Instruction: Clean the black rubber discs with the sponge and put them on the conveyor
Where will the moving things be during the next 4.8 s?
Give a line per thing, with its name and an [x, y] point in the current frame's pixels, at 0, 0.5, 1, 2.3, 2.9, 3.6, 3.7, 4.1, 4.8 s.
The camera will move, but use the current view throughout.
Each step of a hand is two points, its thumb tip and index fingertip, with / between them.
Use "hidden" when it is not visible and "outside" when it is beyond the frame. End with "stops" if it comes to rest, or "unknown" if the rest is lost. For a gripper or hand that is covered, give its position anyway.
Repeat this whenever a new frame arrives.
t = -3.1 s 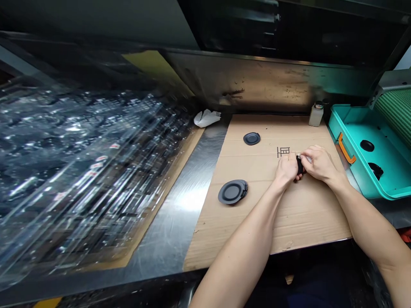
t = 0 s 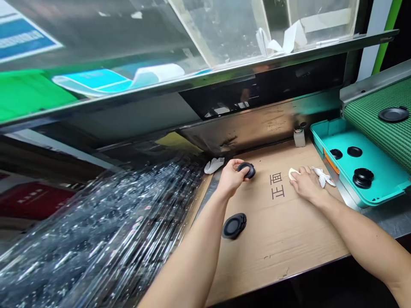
black rubber disc: [393, 114] [393, 114] [360, 123] [281, 180] [282, 182] [282, 181] [286, 182] [282, 181] [275, 178]
cream half-round sponge: [293, 174] [294, 174] hidden [282, 170] [288, 176] [284, 190] [284, 178] [283, 176] [295, 185]
small white cloth: [323, 177] [323, 177] [323, 177] [323, 177] [323, 177] [323, 177] [323, 177] [323, 177] [312, 169]
left hand: [253, 168]/[247, 162] [278, 142]/[271, 139] [367, 122]/[355, 121] [274, 173]/[281, 171] [274, 173]/[282, 172] [276, 172]/[284, 171] [278, 173]/[284, 172] [275, 173]/[282, 171] [269, 172]/[274, 167]

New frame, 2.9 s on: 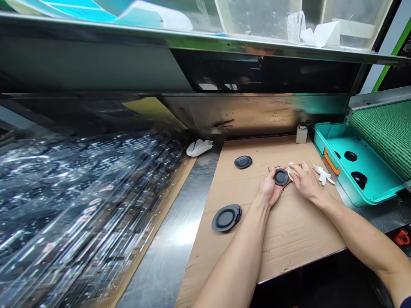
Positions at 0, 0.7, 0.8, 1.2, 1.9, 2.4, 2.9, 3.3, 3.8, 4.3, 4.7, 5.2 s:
cream half-round sponge: [291, 171] [287, 185] [289, 173] [286, 171] [307, 183] stops
small white cloth: [323, 175] [323, 175] [323, 175] [323, 175] [313, 168] [296, 170] [295, 173] [295, 174] [301, 165] [288, 178] [293, 173] [287, 172]
left hand: [274, 167]/[283, 167] [277, 166]/[285, 166] [278, 167]/[286, 167] [274, 167]/[283, 166] [269, 166]/[276, 161] [271, 171]/[280, 166] [280, 166]/[288, 172] [281, 166]/[288, 174] [274, 167]/[286, 168] [275, 164]/[286, 170] [274, 164]/[284, 169] [275, 166]/[287, 166]
right hand: [294, 172]/[289, 165] [286, 178]/[285, 178] [288, 172]/[287, 171] [288, 169]/[288, 169] [313, 166]/[312, 169] [292, 168]/[291, 169] [291, 172]/[289, 173] [291, 173]/[288, 174] [297, 165]/[295, 165] [289, 178]/[289, 182] [293, 171]/[291, 173] [283, 172]/[281, 172]

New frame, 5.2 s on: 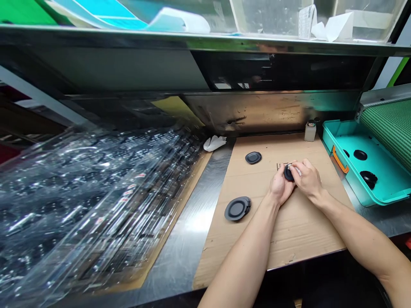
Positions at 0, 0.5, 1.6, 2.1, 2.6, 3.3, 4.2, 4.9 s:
black rubber disc: [289, 173] [287, 170] [281, 168] [291, 169] [292, 170] [294, 192] [239, 205] [256, 249]
stack of black rubber discs: [238, 209] [238, 209] [238, 209] [238, 209] [238, 209] [238, 209] [244, 207] [252, 254]
small white cloth: [295, 169] hidden [318, 164] [318, 165] [318, 166] [318, 164] [317, 164] [319, 168]
left hand: [283, 163]/[294, 163] [283, 165]/[293, 163] [270, 159]/[277, 162] [306, 174]/[281, 154] [307, 171]/[284, 154] [302, 194]/[296, 183] [247, 216]/[249, 196] [255, 270]/[266, 236]
right hand: [290, 169]/[288, 169] [290, 174]/[290, 176] [315, 162]/[316, 163] [316, 164]/[316, 165] [316, 163]/[316, 164] [316, 162]/[316, 163] [316, 163]/[316, 164] [325, 216]/[320, 207]

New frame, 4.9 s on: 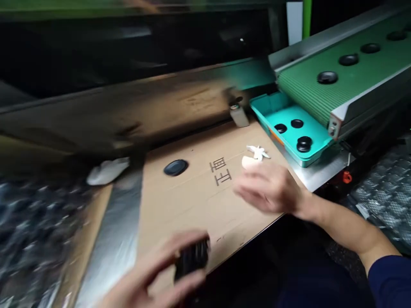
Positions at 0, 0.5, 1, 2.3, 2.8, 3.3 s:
black rubber disc: [193, 255] [240, 246] [264, 242] [265, 252] [266, 256] [262, 253]
stack of black rubber discs: [191, 261] [241, 249] [265, 242] [266, 253] [267, 256] [263, 253]
orange air blow gun: [347, 177] [349, 176] [324, 262] [287, 274] [292, 263] [297, 265]
left hand: [198, 273]/[205, 237] [292, 258]/[285, 241] [258, 237]/[266, 235] [257, 246]/[264, 241] [279, 253]/[270, 237] [254, 253]/[263, 245]
right hand: [241, 193]/[239, 186] [340, 176]/[341, 179] [324, 267]/[319, 244] [297, 273]/[303, 266] [302, 262]/[308, 253] [304, 268]/[306, 256]

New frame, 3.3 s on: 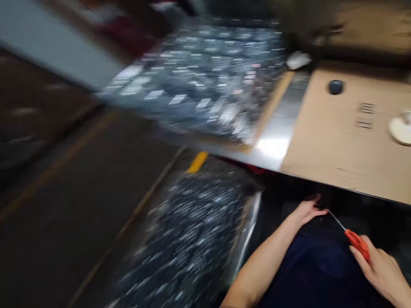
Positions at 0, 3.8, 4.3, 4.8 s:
orange air blow gun: [357, 244] outside stops
right hand: [354, 250]/[354, 243] [383, 148]/[392, 138] unknown

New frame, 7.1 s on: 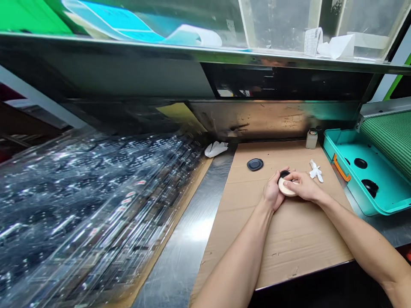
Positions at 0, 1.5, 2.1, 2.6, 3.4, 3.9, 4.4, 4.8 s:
black rubber disc: [284, 176] [273, 174] [278, 176] [289, 187] [291, 188] [292, 187] [292, 189] [287, 184]
cream half-round sponge: [286, 187] [293, 180] [297, 187] stops
small white cloth: [315, 171] [315, 171] [304, 168] [291, 176] [296, 181] [295, 180] [295, 183] [300, 178]
left hand: [281, 170]/[289, 168] [265, 170]/[273, 164] [267, 167]/[283, 170] [286, 169]/[299, 179] [287, 170]/[298, 186] [288, 171]/[298, 187] [287, 172]/[298, 186] [281, 174]/[294, 177]
right hand: [287, 182]/[285, 182] [294, 178]/[294, 177] [307, 171]/[301, 167] [292, 177]/[290, 176] [294, 180]/[295, 185] [294, 180]/[294, 185] [293, 180]/[294, 185] [298, 176]/[298, 179]

